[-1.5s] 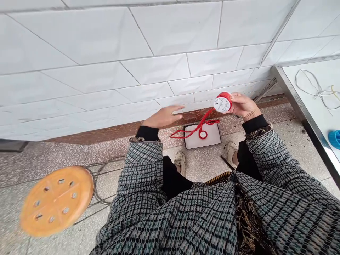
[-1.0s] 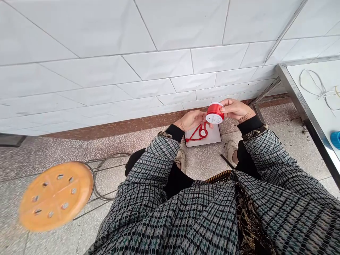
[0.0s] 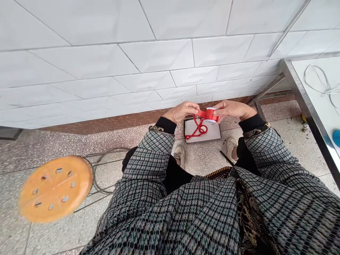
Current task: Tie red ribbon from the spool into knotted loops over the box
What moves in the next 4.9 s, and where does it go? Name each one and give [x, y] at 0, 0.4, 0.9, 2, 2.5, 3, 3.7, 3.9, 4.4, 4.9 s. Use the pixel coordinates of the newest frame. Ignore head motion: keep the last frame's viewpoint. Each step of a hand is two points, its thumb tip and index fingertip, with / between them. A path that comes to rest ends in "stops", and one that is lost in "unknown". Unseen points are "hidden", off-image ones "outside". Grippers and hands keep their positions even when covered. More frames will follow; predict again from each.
white spool of red ribbon: [211, 115] [210, 114] [212, 115] [211, 114] [214, 101] [218, 84] [209, 83] [209, 85] [209, 92] [213, 93]
loose length of red ribbon: [197, 122] [191, 121] [189, 124] [191, 125] [202, 129] [212, 132] [213, 119] [212, 119] [211, 119] [209, 120]
left hand: [200, 114]/[199, 115] [195, 111]/[193, 115] [193, 107]/[197, 104] [197, 105]/[200, 109] [214, 117]/[214, 120] [214, 153]/[217, 153] [213, 93]/[212, 94] [214, 94]/[209, 97] [213, 97]/[212, 101] [216, 105]/[216, 109]
right hand: [209, 116]/[209, 119] [208, 117]/[213, 120] [208, 117]/[211, 120] [206, 112]/[210, 117] [202, 108]/[211, 115] [218, 79]/[217, 85] [209, 84]/[205, 89] [208, 83]/[209, 93] [211, 82]/[213, 95] [215, 86]/[214, 87]

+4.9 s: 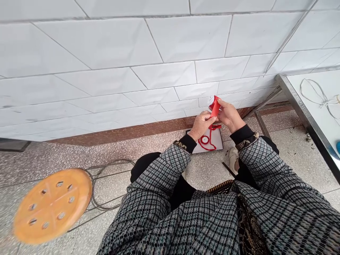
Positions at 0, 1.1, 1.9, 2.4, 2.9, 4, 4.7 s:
white spool of red ribbon: [215, 106] [217, 108] [216, 118] [208, 126] [210, 131] [224, 121] [223, 135]
loose length of red ribbon: [211, 131] [206, 133] [202, 133] [200, 122] [210, 144] [181, 145] [201, 147]
left hand: [218, 117]/[218, 121] [211, 125]/[213, 124] [204, 119]/[209, 118] [199, 118]/[198, 110] [215, 128]/[213, 130] unknown
right hand: [216, 99]/[216, 101] [220, 103]/[217, 103] [218, 113]/[215, 115] [207, 125]/[208, 126] [210, 129]/[209, 130] [230, 117]/[226, 120] [228, 136]/[221, 138]

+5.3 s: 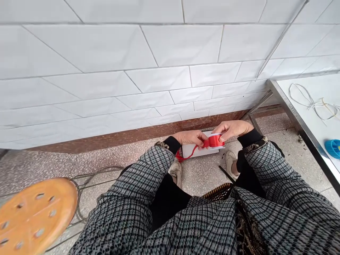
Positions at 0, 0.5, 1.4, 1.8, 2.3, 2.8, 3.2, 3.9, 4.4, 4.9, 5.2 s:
white spool of red ribbon: [216, 141] [215, 138] [207, 129] [204, 123] [202, 119] [210, 101] [206, 103] [207, 109] [209, 108] [211, 111] [209, 112]
loose length of red ribbon: [195, 148] [187, 144] [181, 145] [194, 143] [199, 135] [205, 128] [206, 131] [207, 134] [205, 135] [208, 138] [205, 138]
left hand: [204, 149]/[205, 149] [193, 141]/[195, 143] [190, 125]/[191, 129] [198, 125]/[199, 125] [203, 128]/[204, 128] [209, 129]/[208, 131] [209, 113]/[208, 112] [211, 118]/[207, 126] [210, 120]/[206, 116] [216, 123]/[215, 127] [211, 127]/[209, 131]
right hand: [220, 143]/[218, 146] [216, 141]/[214, 143] [204, 132]/[206, 134] [199, 125]/[203, 127] [199, 118]/[201, 121] [209, 103]/[207, 104] [205, 106]/[202, 107] [209, 106]/[210, 109] [211, 105]/[211, 106] [212, 105]/[212, 106] [211, 107]/[210, 109]

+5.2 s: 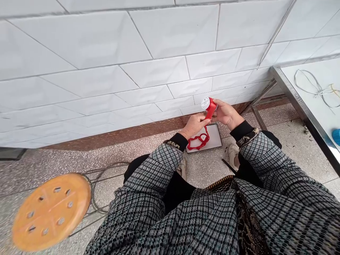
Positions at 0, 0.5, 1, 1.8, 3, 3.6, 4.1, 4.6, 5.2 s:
white spool of red ribbon: [209, 105] [211, 113] [206, 121] [206, 123] hidden [209, 98] [206, 98] [205, 100] [203, 103]
loose length of red ribbon: [206, 132] [201, 135] [198, 134] [194, 133] [194, 143] [210, 132] [206, 130] stops
left hand: [211, 120]/[209, 125] [206, 125]/[201, 128] [195, 117]/[195, 120] [191, 110]/[193, 113] [209, 123]/[210, 125] [205, 115]/[205, 112] [208, 103]/[208, 108] [208, 105]/[206, 109] [206, 110]/[204, 109]
right hand: [211, 100]/[210, 102] [212, 108]/[210, 109] [204, 117]/[204, 120] [201, 117]/[203, 122] [201, 112]/[202, 120] [209, 98]/[206, 100] [204, 97]/[204, 104] [202, 98]/[204, 105] [203, 101]/[205, 109]

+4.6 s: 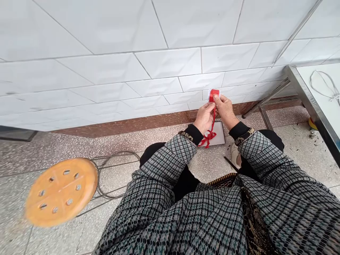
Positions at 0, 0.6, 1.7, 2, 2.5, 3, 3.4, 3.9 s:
white spool of red ribbon: [214, 96] [212, 98] [215, 101] [216, 101] [215, 102] [215, 103] [215, 105] [213, 110]
loose length of red ribbon: [212, 126] [213, 126] [215, 129] [218, 130] [213, 130] [210, 130] [209, 130] [206, 132]
left hand: [217, 101]/[215, 104] [215, 105]/[213, 105] [219, 105]/[216, 111] [220, 109]/[216, 115] [217, 112]/[212, 113] [214, 110]/[206, 116] [216, 112]/[212, 98] [214, 118]/[215, 105]
right hand: [212, 92]/[213, 101] [212, 96]/[213, 105] [215, 95]/[216, 102] [217, 94]/[215, 98] [217, 97]/[217, 100] [219, 99]/[217, 101] [217, 102]/[216, 102] [216, 107]/[213, 107]

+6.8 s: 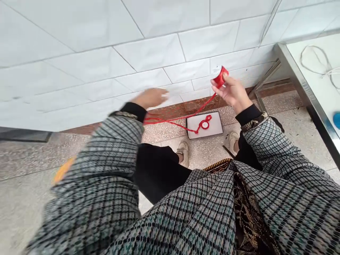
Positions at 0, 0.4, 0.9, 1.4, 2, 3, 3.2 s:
white spool of red ribbon: [219, 76] [209, 74] [211, 73] [211, 76] [216, 77] [203, 100] [203, 102]
loose length of red ribbon: [173, 120] [208, 111] [210, 104] [201, 109] [204, 107] [195, 116] [194, 118]
left hand: [178, 98]/[179, 94] [208, 90]/[210, 88] [211, 81]/[209, 86] [211, 86]/[208, 87] [216, 98]/[216, 101] [200, 100]/[204, 101] [199, 99]/[202, 99]
right hand: [220, 71]/[220, 75] [206, 73]/[209, 76] [205, 74]/[208, 76] [207, 76]/[209, 78] [214, 72]/[216, 76] [202, 97]/[203, 99] [201, 100]/[203, 103]

